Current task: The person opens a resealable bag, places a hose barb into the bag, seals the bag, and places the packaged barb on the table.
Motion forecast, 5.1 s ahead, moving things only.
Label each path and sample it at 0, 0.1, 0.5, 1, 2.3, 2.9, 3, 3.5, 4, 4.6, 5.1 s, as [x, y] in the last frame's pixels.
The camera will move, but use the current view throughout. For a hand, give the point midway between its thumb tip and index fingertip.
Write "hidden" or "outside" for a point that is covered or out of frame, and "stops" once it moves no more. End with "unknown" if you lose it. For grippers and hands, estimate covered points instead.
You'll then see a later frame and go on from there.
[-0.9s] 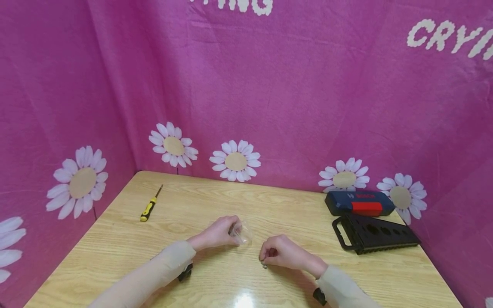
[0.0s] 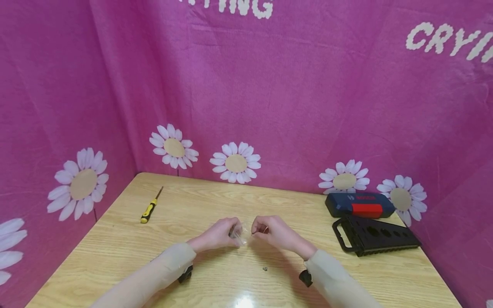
clear resealable plastic bag: [240, 234] [240, 234] [240, 235] [241, 236] [240, 235] [240, 235] [240, 235] [241, 235] [240, 234] [234, 242] [233, 244]
small metal hose barb: [265, 269] [265, 269] [265, 269] [265, 269] [254, 237] hidden hidden hidden hidden hidden hidden
left hand: [244, 236] [244, 236] [244, 236] [243, 235] [244, 236] [244, 236] [244, 235] [246, 234] [247, 234] [246, 227] [246, 214]
right hand: [256, 231] [254, 230] [256, 232] [265, 256] [257, 233] [253, 231] [255, 233] [252, 238] [251, 237] [257, 227] [259, 224]

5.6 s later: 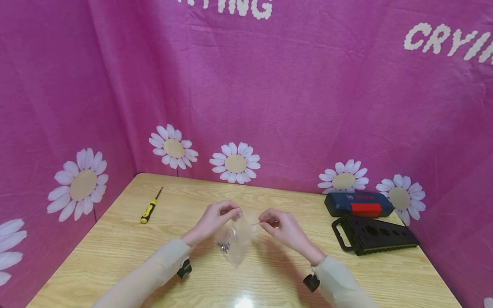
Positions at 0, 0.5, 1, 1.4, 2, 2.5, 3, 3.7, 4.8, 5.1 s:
clear resealable plastic bag: [236, 240] [245, 238] [250, 235] [252, 235] stops
right hand: [262, 220] [268, 215] [271, 211] [273, 215] [276, 216] [273, 215] [269, 215] [262, 215] [255, 214] [254, 214]

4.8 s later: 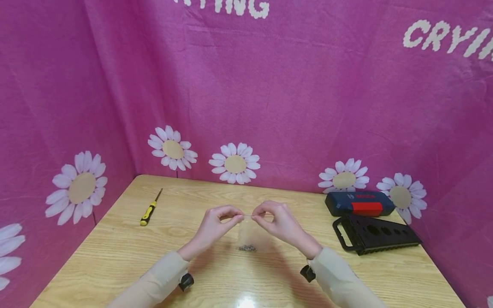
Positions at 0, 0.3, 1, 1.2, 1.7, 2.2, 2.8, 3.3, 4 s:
clear resealable plastic bag: [255, 234] [255, 234] [254, 233] [253, 234] [251, 233] [250, 233] [250, 233] [253, 233] [263, 246]
right hand: [255, 215] [254, 214] [253, 215] [256, 215] [260, 216] [265, 219] [273, 219] [274, 218] [285, 227]

